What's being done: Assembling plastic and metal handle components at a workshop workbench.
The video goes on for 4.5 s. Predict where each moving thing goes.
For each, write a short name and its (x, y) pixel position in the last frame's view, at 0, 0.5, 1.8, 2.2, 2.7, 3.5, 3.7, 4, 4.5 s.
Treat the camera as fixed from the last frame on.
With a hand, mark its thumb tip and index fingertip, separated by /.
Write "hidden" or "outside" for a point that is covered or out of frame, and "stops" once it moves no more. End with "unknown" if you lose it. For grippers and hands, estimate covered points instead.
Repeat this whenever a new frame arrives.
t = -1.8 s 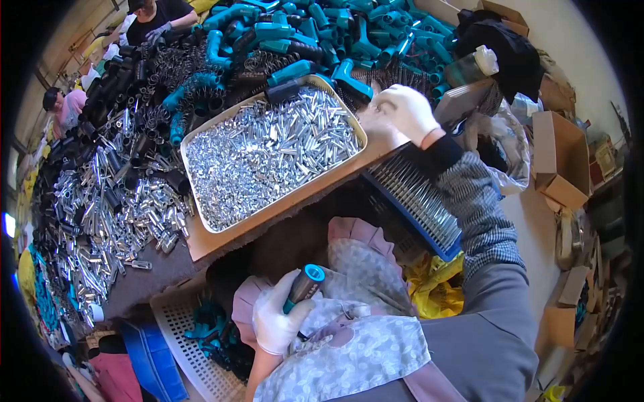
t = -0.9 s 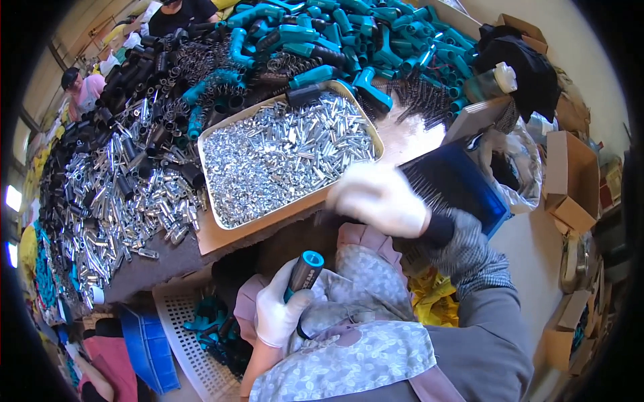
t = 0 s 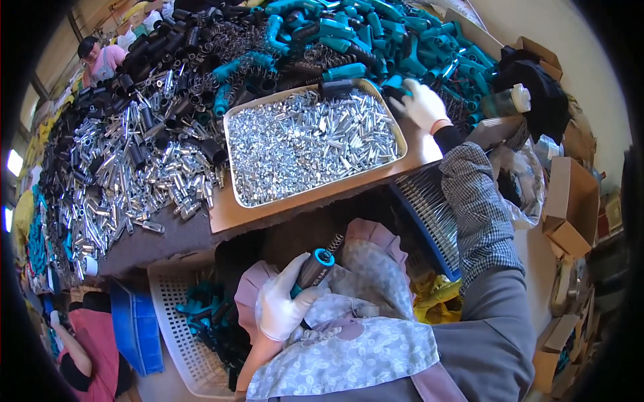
teal barrel with black sleeve: (314, 270) (312, 272) (306, 313) (299, 301) (284, 287) (295, 309) (265, 291) (284, 307) (298, 297)
teal pistol-grip handle: (395, 88) (405, 101) (349, 249) (348, 284) (343, 289) (308, 304) (267, 280) (290, 305) (339, 294)
left hand: (326, 291)/(302, 256) (324, 294)/(301, 258) (299, 323)/(308, 307) (297, 320)/(300, 291) (266, 292)/(267, 281) (285, 311)/(285, 302) (276, 297)/(273, 281) (289, 310)/(287, 298) (276, 292)/(277, 287)
right hand: (406, 99)/(408, 83) (397, 115)/(406, 92) (351, 298)/(331, 304) (343, 294)/(316, 282) (318, 272)/(306, 266) (310, 286)/(291, 275) (310, 309)/(289, 296) (315, 320)/(297, 304) (300, 280)/(301, 275)

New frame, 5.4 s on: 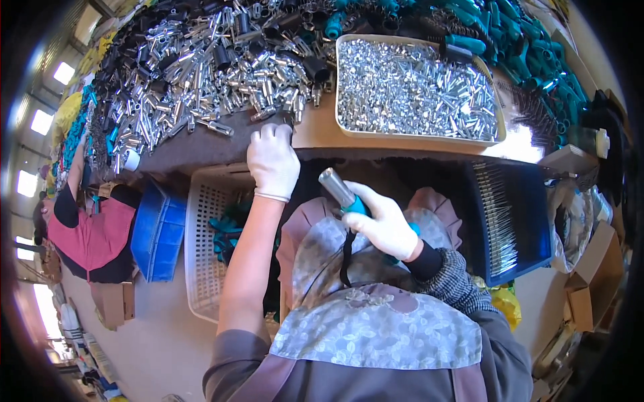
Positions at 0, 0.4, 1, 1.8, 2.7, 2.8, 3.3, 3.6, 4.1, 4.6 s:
teal barrel with black sleeve: (360, 213) (451, 203) (455, 203) hidden hidden hidden (387, 225) (407, 226) (413, 234) (409, 223)
teal pistol-grip handle: (411, 233) (439, 231) (446, 225) (469, 209) (463, 208) (459, 189) (447, 210) (472, 214) (451, 218) (460, 211)
chrome nozzle tip: (272, 123) hidden hidden hidden hidden hidden (309, 218) (327, 221) (343, 226) (336, 211)
left hand: (285, 141)/(286, 133) (278, 144)/(278, 134) (375, 260)/(371, 261) (326, 151)/(324, 142) (319, 177)/(316, 169) (296, 198)/(292, 190) (309, 228)/(308, 210) (338, 229)/(328, 219) (342, 243)/(362, 227) (330, 218)/(333, 193)
right hand: (345, 221)/(341, 187) (452, 190)/(443, 166) (449, 200)/(445, 179) (405, 216)/(403, 195) (404, 209)/(401, 186) (391, 209)/(392, 183) (360, 237)/(352, 203) (377, 239)/(371, 209) (388, 247)/(373, 231) (378, 236)/(374, 210)

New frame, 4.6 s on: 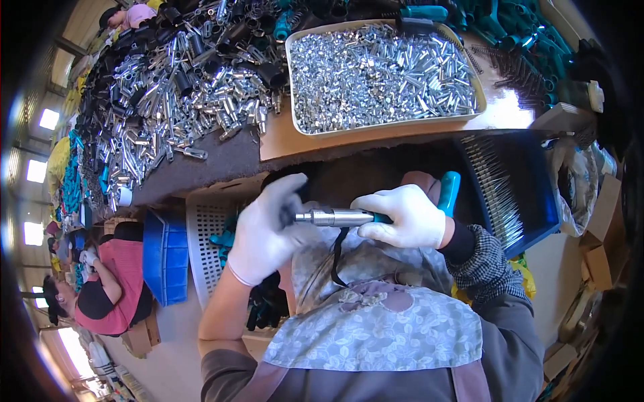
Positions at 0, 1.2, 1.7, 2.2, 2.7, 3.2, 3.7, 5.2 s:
teal barrel with black sleeve: (394, 216) (398, 215) (374, 214) hidden hidden hidden hidden hidden
teal pistol-grip handle: (448, 195) (448, 197) (335, 248) (359, 226) (356, 227) (364, 212) hidden hidden
chrome nozzle tip: (314, 217) (332, 215) (453, 128) hidden hidden hidden hidden hidden
left hand: (308, 226)/(308, 198) (330, 233)/(337, 215) (345, 270)/(340, 203) (349, 234)/(345, 210) (358, 224)/(349, 209) (369, 214)/(362, 205) (367, 212)/(362, 209) (215, 171)/(219, 164)
right hand: (362, 235)/(357, 208) (365, 234)/(360, 207) (452, 168)/(408, 153) (349, 192)/(351, 192) (350, 197)/(351, 197) (354, 188)/(352, 186) (355, 183)/(353, 180) (299, 148)/(284, 146)

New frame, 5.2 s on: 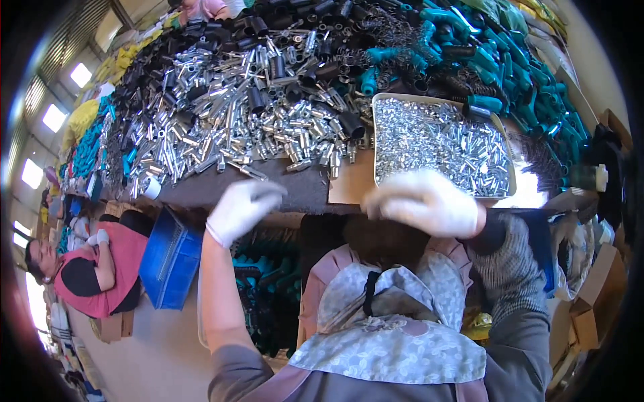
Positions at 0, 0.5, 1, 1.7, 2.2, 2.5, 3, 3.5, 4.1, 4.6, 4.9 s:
chrome outer tube: hidden hidden (235, 109) (260, 186) (339, 223) (365, 228) (331, 239) (311, 249) (321, 254) (342, 247) (340, 239)
slotted chrome stem: hidden hidden hidden hidden (338, 176) (383, 201) (354, 228) (327, 251) (345, 254) (377, 247) (385, 244)
black plastic sleeve: hidden hidden hidden hidden (333, 190) (363, 168) stops
wide wire coil spring: hidden hidden hidden hidden hidden hidden hidden hidden (412, 72) (475, 107) (418, 246)
left hand: (274, 200)/(276, 194) (223, 172)/(223, 168) (235, 116)/(231, 113) (262, 185)/(253, 185) (324, 230)/(336, 210) (351, 236)/(363, 217) (346, 244)/(334, 231) (333, 252)/(318, 240) (345, 259)/(327, 243) (351, 252)/(334, 228) (337, 237)/(320, 208)
right hand: (385, 206)/(368, 200) (302, 121)/(302, 123) (253, 172)/(259, 171) (329, 92)/(331, 93) (341, 186)/(340, 177) (373, 224)/(370, 205) (346, 214)/(351, 207) (395, 103)/(396, 104) (418, 76)/(416, 65) (464, 117)/(463, 101) (429, 254)/(422, 235)

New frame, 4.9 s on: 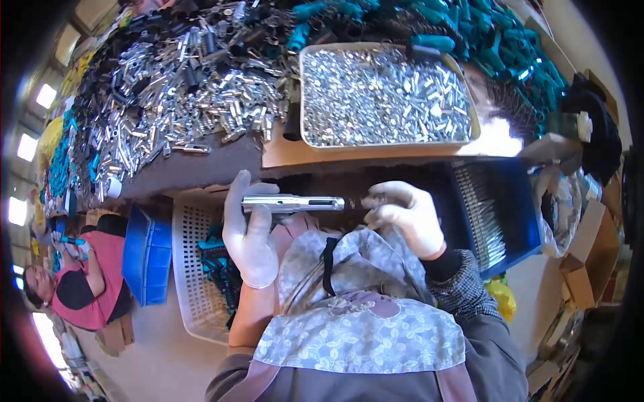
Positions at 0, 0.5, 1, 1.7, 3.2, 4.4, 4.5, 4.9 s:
chrome outer tube: (270, 204) (359, 242) (356, 249) (340, 244) (295, 243) (316, 261) (316, 259) (319, 251)
slotted chrome stem: (321, 204) (372, 239) (375, 246) (357, 237) (313, 227) (338, 254) (337, 252) (342, 237)
wide wire coil spring: (366, 203) (378, 237) (383, 245) (365, 232) (325, 215) (350, 249) (350, 244) (357, 228)
thin metal needle rod: hidden hidden hidden (465, 169) (382, 202) (368, 241) (367, 237) (370, 219)
left hand: (261, 202)/(248, 174) (355, 255)/(360, 229) (360, 258)/(362, 245) (352, 249)/(349, 235) (305, 247)/(300, 222) (330, 268)/(335, 246) (332, 269)/(335, 245) (333, 255)/(330, 233)
right hand: (378, 211)/(370, 191) (380, 245)/(370, 230) (470, 181)/(468, 179) (462, 177)/(463, 171) (404, 205)/(401, 203) (360, 256)/(363, 236) (360, 254)/(363, 233) (380, 221)/(373, 212)

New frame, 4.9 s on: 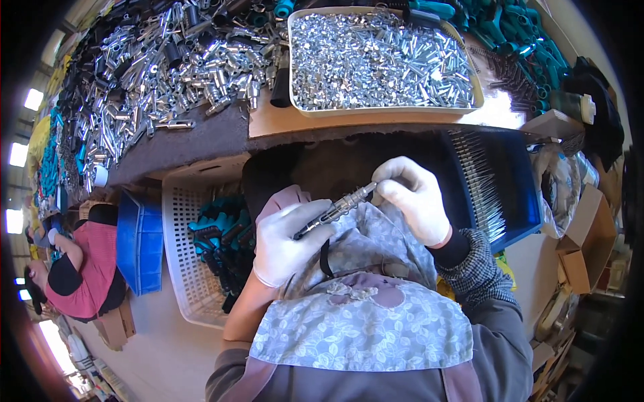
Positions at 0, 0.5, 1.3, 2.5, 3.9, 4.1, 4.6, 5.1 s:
chrome outer tube: (312, 225) (323, 217) (316, 210) (329, 188) (340, 220) (345, 218) (330, 219) (326, 241)
slotted chrome stem: (337, 210) (339, 205) (340, 194) (350, 177) (364, 206) (369, 202) (355, 207) hidden
wide wire coil spring: (353, 199) (351, 197) (349, 188) (359, 172) (373, 200) (380, 196) (364, 202) hidden
thin metal needle rod: (367, 189) (360, 193) (354, 185) (365, 169) (379, 197) (386, 192) hidden hidden
teal plastic barrel: hidden hidden hidden hidden (520, 87) (518, 94) (402, 194) (359, 230)
teal pistol-grip handle with black insert: hidden hidden hidden (465, 6) (492, 62) stops
left hand: (328, 229)/(324, 205) (331, 224)/(329, 202) (325, 213)/(323, 195) (340, 195)/(337, 176) (350, 226)/(351, 203) (353, 222)/(356, 198) (341, 230)/(343, 204) (352, 254)/(352, 218)
right hand: (378, 191)/(370, 182) (374, 203)/(360, 199) (479, 30)/(474, 27) outside (533, 77)/(550, 70) (503, 100)/(510, 92) (419, 203)/(409, 186) (371, 231)/(358, 207)

